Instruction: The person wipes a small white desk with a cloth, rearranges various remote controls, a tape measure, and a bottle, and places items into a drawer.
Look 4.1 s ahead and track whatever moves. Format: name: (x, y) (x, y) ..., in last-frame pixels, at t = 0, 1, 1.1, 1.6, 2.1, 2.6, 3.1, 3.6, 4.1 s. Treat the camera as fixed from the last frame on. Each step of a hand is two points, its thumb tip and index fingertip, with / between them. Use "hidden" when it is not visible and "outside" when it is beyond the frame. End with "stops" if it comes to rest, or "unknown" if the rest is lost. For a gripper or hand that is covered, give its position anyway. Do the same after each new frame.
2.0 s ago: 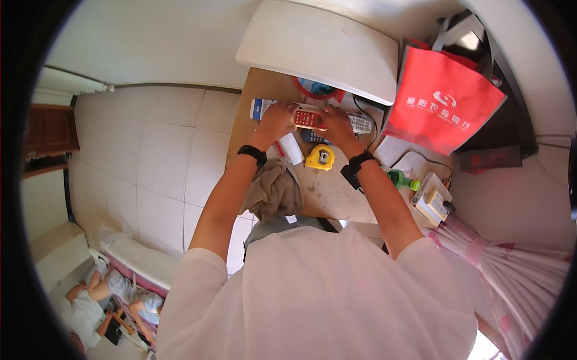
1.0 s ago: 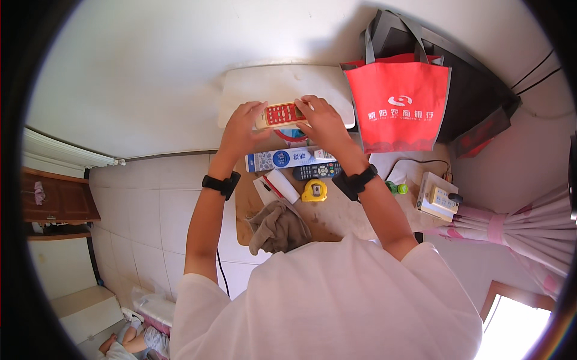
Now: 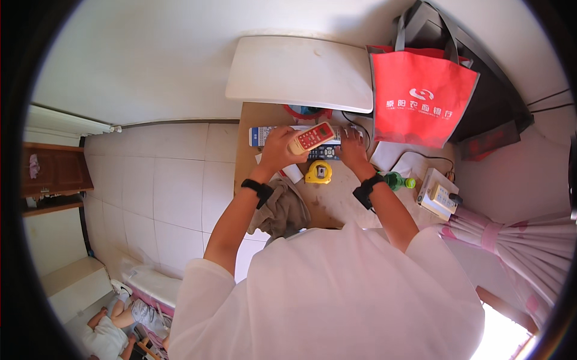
red and cream remote control: (312, 138) (322, 153) (322, 153) (322, 153) (322, 153) (322, 153) (322, 153) (319, 151) (314, 153)
long blue and white box: (294, 132) (306, 135) (308, 134) (299, 145) (288, 57) (298, 43) stops
white remote control: (343, 133) (340, 134) (341, 135) (341, 147) (329, 60) (332, 65) (339, 64) (346, 65) (346, 65)
left hand: (306, 152)/(301, 130) (277, 146)/(279, 117) (276, 148)/(280, 118) (258, 161)/(260, 132) (242, 74)/(242, 45) (261, 53)/(261, 33) (319, 71)/(313, 57) (310, 156)/(303, 136) (307, 165)/(304, 136)
right hand: (337, 149)/(338, 129) (349, 147)/(343, 124) (348, 146)/(343, 124) (351, 153)/(346, 129) (346, 71)/(344, 51) (340, 74)/(343, 53) (356, 80)/(355, 71) (329, 155)/(327, 130) (321, 164)/(311, 139)

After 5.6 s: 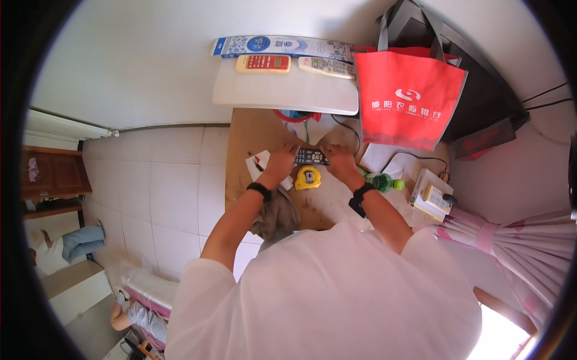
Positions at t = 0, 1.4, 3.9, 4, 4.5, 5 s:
black remote control: (311, 157) (319, 83) stops
yellow tape measure: (307, 177) (306, 178) (249, 87) stops
folded white paper: (261, 166) (261, 166) (288, 162) (289, 160) (301, 156) (303, 150)
red and black pen: (259, 165) (259, 165) (283, 167) (282, 164) (287, 153) (283, 160)
left hand: (293, 163)/(298, 146) (300, 180)/(302, 161) (280, 141)/(284, 145) (281, 140)/(286, 145) (283, 135)/(290, 140) (289, 147)/(289, 154)
right hand: (329, 166)/(323, 147) (310, 185)/(306, 162) (278, 155)/(282, 148) (280, 151)/(281, 149) (301, 142)/(297, 143) (309, 137)/(305, 140)

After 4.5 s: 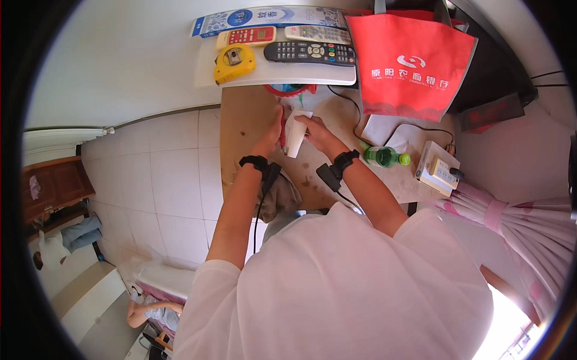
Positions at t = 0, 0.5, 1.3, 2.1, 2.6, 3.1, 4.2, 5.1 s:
folded white paper: (297, 132) (301, 124) (303, 85) (293, 83) stops
red and black pen: (283, 129) (279, 137) (299, 96) (276, 120) (241, 140) (250, 131) (276, 40) (237, 176)
gray-brown cloth: (279, 196) (279, 196) (279, 196) (279, 196) (279, 196) (279, 196) (279, 196) (257, 184)
left hand: (278, 111)/(286, 115) (284, 123)/(285, 130) (308, 104)/(299, 98) (287, 116)/(289, 127) (241, 146)/(237, 143) (248, 136)/(246, 131) (275, 48)/(265, 33) (249, 186)/(236, 172)
right hand: (297, 116)/(293, 118) (305, 111)/(302, 114) (308, 91)/(313, 75) (308, 127)/(291, 130) (290, 169)/(282, 169) (294, 157)/(288, 159) (278, 41)/(283, 35) (260, 200)/(271, 174)

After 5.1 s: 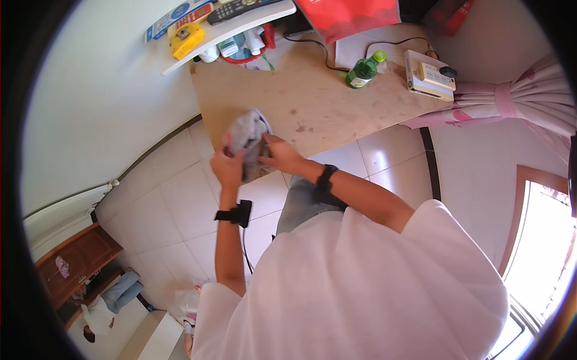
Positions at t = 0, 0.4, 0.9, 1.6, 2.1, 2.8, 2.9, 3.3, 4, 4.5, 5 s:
red and black pen: (228, 144) (213, 142) (290, 215) (273, 172) (266, 166) (256, 157) (257, 160) (267, 168) (281, 185) (290, 164) (295, 163)
gray-brown cloth: (249, 142) (242, 107) stops
white drawer: hidden hidden hidden hidden hidden (278, 149) (278, 149) (280, 141) (286, 156) (291, 163) (291, 163)
left hand: (244, 150)/(228, 143) (223, 139)/(215, 142) (295, 212)/(293, 220) (259, 161)/(264, 159) (260, 149)/(263, 146) (263, 152)/(265, 148) (263, 155)/(266, 150) (273, 162)/(277, 159) (288, 183)/(291, 183) (289, 168)/(286, 168) (290, 166)/(295, 162)
right hand: (259, 160)/(261, 131) (284, 136)/(280, 132) (294, 146)/(288, 142) (289, 120)/(288, 116) (294, 126)/(297, 117) (291, 152)/(288, 141) (287, 155)/(288, 144) (289, 132)/(287, 133) (299, 167)/(300, 168) (300, 180)/(299, 184) (303, 158)/(301, 155)

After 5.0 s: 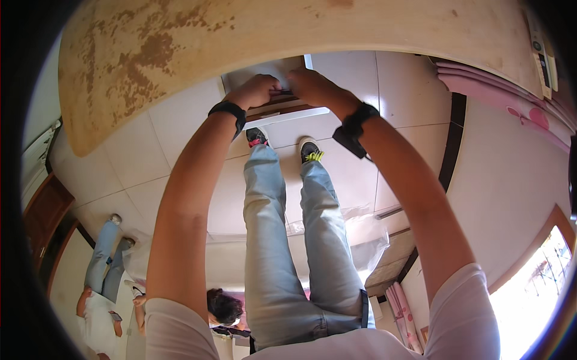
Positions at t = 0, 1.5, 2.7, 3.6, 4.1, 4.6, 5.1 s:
white drawer: (278, 93) (266, 98) hidden hidden hidden hidden hidden
left hand: (268, 95)/(278, 89) (254, 148)/(252, 134) (212, 89)/(202, 74) (132, 286)/(94, 241) unknown
right hand: (296, 83)/(292, 78) (292, 133)/(292, 119) (271, 68)/(271, 49) (374, 181)/(410, 73) unknown

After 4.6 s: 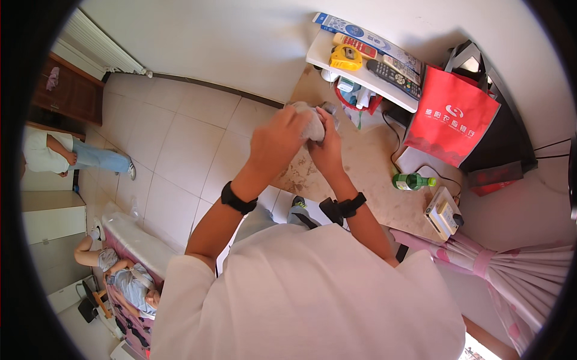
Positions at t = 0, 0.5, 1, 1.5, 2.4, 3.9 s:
gray-brown cloth: (311, 121) (280, 138) (272, 147) (276, 132) (266, 168) (186, 146)
left hand: (302, 136)/(310, 114) (245, 174)/(247, 157) (220, 183)/(222, 171) (227, 153)/(233, 138) (226, 158)/(235, 158) (168, 154)/(165, 149)
right hand: (305, 136)/(318, 110) (312, 124)/(313, 105) (318, 117)/(321, 116) (299, 120)/(280, 114) (302, 180)/(298, 161) (208, 144)/(207, 129)

